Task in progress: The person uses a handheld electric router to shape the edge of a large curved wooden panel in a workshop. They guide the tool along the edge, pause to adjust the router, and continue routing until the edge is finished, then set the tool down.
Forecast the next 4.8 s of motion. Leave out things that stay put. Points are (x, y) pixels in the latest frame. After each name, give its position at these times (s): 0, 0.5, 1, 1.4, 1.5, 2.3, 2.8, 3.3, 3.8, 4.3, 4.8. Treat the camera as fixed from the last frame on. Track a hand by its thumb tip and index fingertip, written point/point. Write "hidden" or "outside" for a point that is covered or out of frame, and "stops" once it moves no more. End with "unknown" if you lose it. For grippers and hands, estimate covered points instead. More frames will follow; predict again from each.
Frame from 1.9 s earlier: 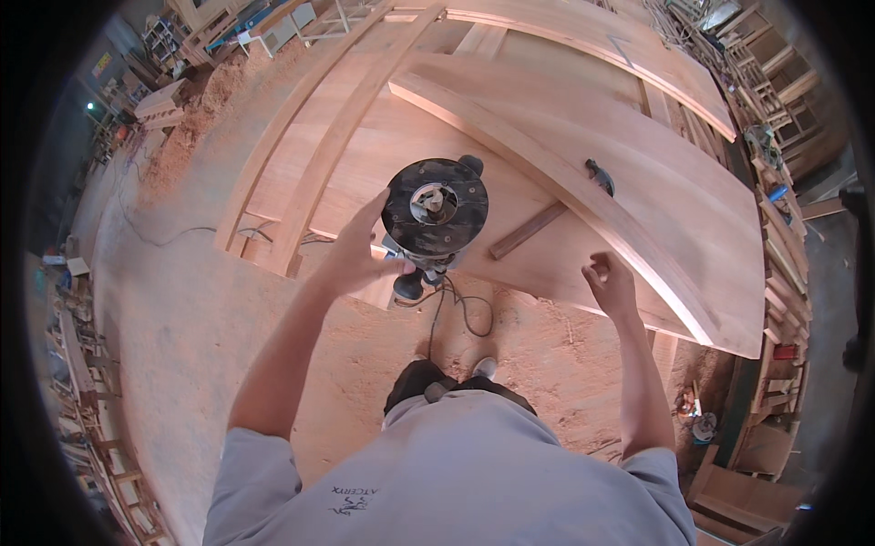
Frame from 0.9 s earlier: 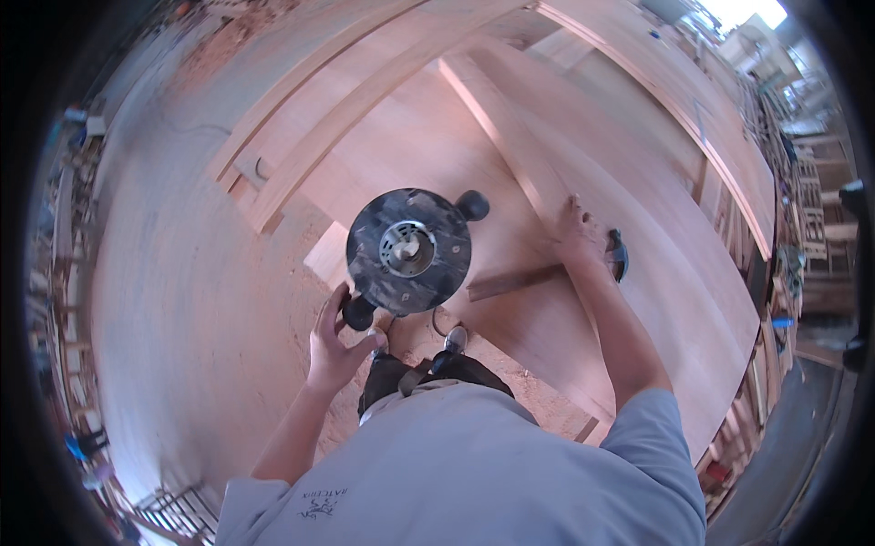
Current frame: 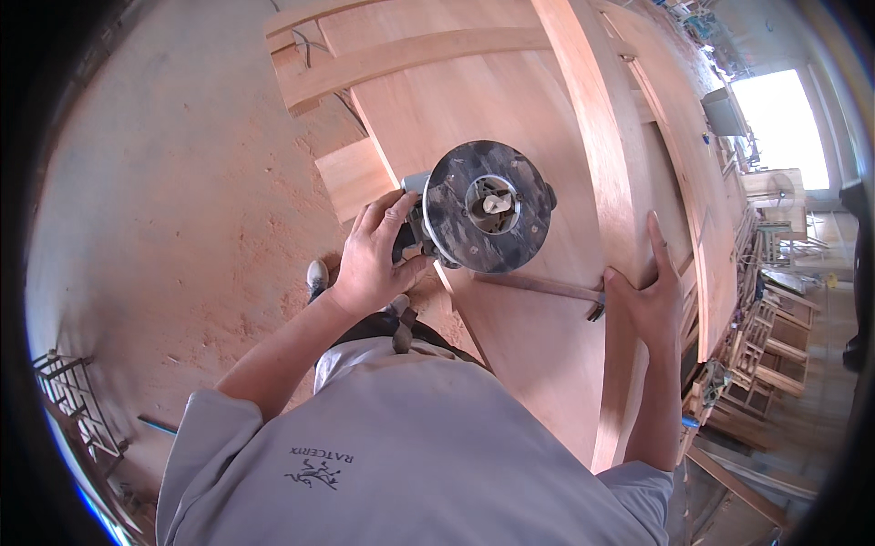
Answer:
blue-grey electric router with round black base: (472, 213) (459, 216) (459, 220) (460, 220) (460, 222) (460, 225) (471, 225) (465, 226) (479, 213) (500, 213) (480, 206)
long curved wooden rail: (622, 225) (573, 217) (565, 204) (562, 197) (567, 195) (572, 195) (577, 193) (566, 200) (608, 230) (587, 242) (582, 232)
left hand: (423, 261)/(414, 193) (460, 276)/(433, 201) (464, 275)/(435, 198) (462, 277)/(435, 196) (464, 278)/(437, 196) (469, 288)/(433, 181) (474, 262)/(462, 172) (469, 266)/(459, 182) (465, 262)/(451, 177) (449, 255)/(425, 167) (409, 236)/(401, 157)
right hand: (613, 275)/(651, 216) (568, 259)/(600, 183) (563, 254)/(586, 172) (563, 255)/(590, 175) (567, 257)/(594, 178) (575, 257)/(598, 178) (571, 264)/(600, 180) (569, 270)/(593, 183) (599, 266)/(634, 203) (571, 256)/(599, 223) (562, 245)/(589, 219)

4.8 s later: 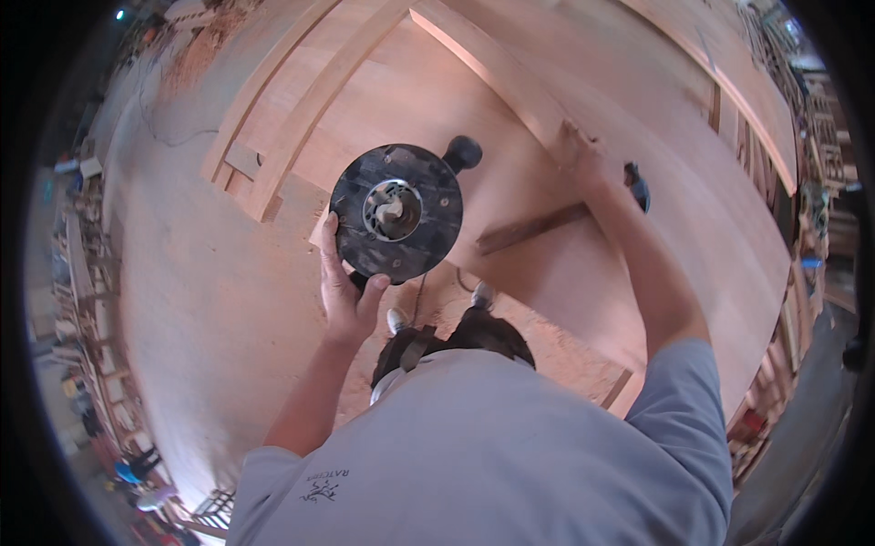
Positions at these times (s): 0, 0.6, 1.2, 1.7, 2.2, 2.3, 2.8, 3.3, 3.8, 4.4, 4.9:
blue-grey electric router with round black base: (396, 216) (412, 213) (411, 214) (411, 217) (414, 221) (414, 218) (415, 216) (417, 219) stops
long curved wooden rail: (563, 141) (512, 174) stops
left hand: (378, 269)/(327, 217) (379, 294)/(343, 221) (378, 280)/(328, 212) (371, 278)/(320, 215) stops
right hand: (562, 162)/(570, 120) (432, 281)/(416, 286) (396, 272)/(414, 256) (404, 271)/(413, 264) stops

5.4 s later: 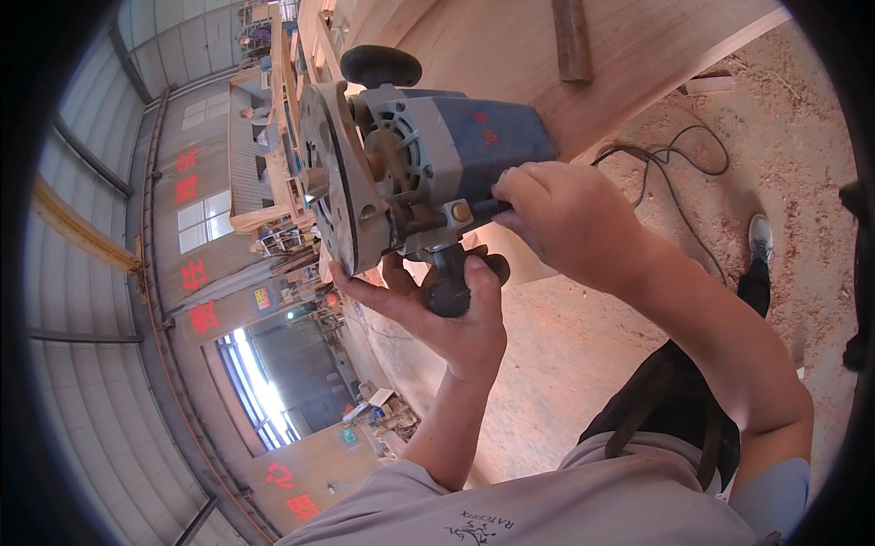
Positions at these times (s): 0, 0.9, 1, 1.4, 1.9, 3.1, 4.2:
blue-grey electric router with round black base: (422, 160) (425, 158) (424, 158) (424, 160) (427, 162) (422, 171) (414, 177)
left hand: (472, 263)/(333, 260) (467, 264)/(328, 267) (469, 266)/(333, 267) (460, 269)/(334, 272) (457, 272)/(334, 276) (469, 275)/(334, 273) (451, 284)/(324, 280)
right hand: (515, 213)/(520, 202) (519, 216)/(522, 205) (516, 218)/(521, 209) (520, 212)/(525, 200) (511, 217)/(510, 192) (568, 173)/(544, 195) (568, 180)/(544, 187)

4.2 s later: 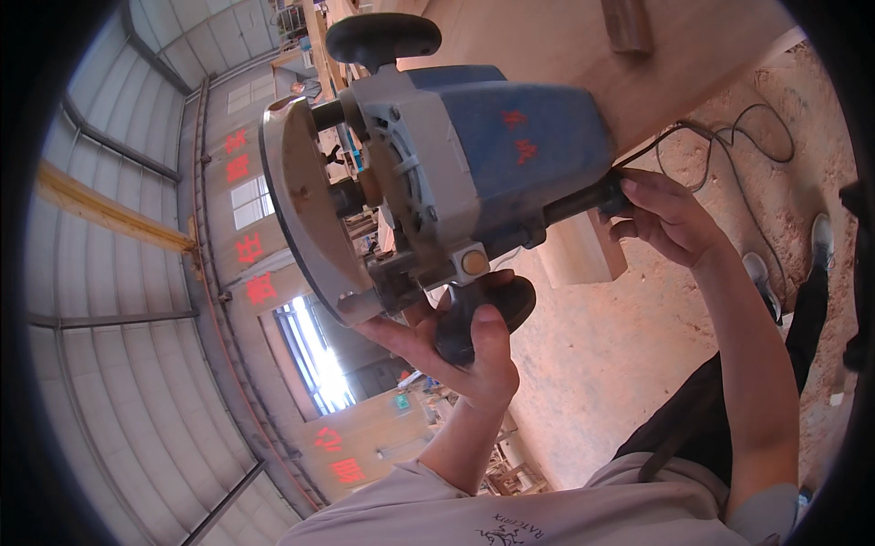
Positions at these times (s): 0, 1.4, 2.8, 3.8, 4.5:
blue-grey electric router with round black base: (437, 177) (436, 172) (445, 177) (469, 148) (492, 120)
left hand: (476, 311)/(340, 299) (468, 310)/(342, 296) (490, 317)/(344, 289) (510, 289)/(370, 262) (524, 270)/(373, 250)
right hand: (626, 175)/(598, 179) (614, 164)/(600, 188) (615, 171)/(598, 195) (630, 159)/(604, 173) (639, 140)/(619, 157)

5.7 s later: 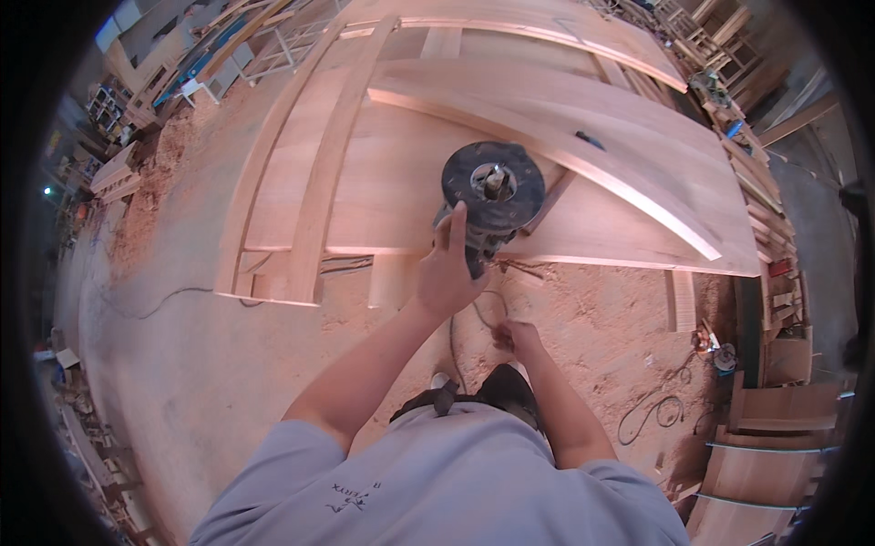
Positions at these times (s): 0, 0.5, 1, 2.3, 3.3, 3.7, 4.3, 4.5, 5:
blue-grey electric router with round black base: (489, 199) (484, 205) (471, 225) (490, 203) (488, 216) (482, 216) (473, 216) stops
long curved wooden rail: (563, 149) (563, 149) (545, 142) (551, 103) (511, 140) (510, 122) (500, 104) (501, 104) (509, 105)
left hand: (482, 265)/(452, 201) (471, 277)/(440, 220) (463, 294)/(433, 239) (484, 265)/(444, 218) (487, 264)/(456, 216) (491, 264)/(458, 215) (494, 259)/(461, 216) (493, 260)/(461, 218) (508, 262)/(464, 215)
right hand: (505, 317)/(499, 323) (589, 209)/(597, 189) (545, 159)/(547, 123) (583, 129)/(562, 86) (555, 167)/(524, 113) (569, 161)/(537, 100) (572, 156)/(539, 90) (573, 156)/(542, 90) (579, 163)/(553, 95)

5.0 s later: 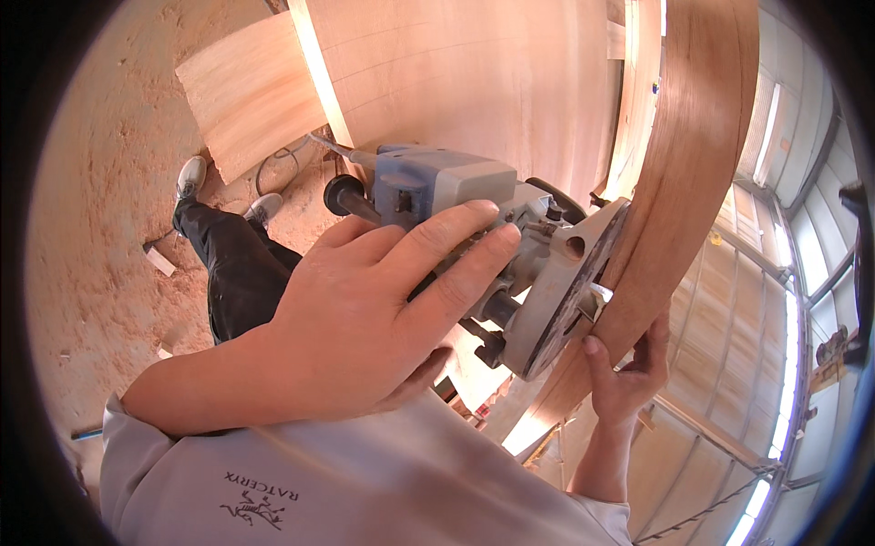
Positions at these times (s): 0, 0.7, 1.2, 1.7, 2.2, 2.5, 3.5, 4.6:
blue-grey electric router with round black base: (495, 246) (487, 222) (489, 236) (506, 251) (494, 239) (482, 237) (474, 226) (474, 227)
long curved wooden rail: (662, 246) (649, 247) (636, 245) (623, 262) (631, 257) (640, 254) (657, 238) (660, 242)
left hand: (426, 343)/(497, 236) (550, 350)/(568, 254) (555, 381)/(566, 249) (544, 385)/(565, 248) (546, 380)/(574, 252) (544, 374)/(571, 259) (523, 363)/(603, 238) (539, 340)/(605, 236)
right hand: (585, 339)/(661, 290) (579, 348)/(653, 285) (572, 348)/(648, 284) (565, 355)/(639, 293) (574, 349)/(645, 287) (578, 346)/(651, 284) (593, 330)/(664, 273) (589, 339)/(666, 278)

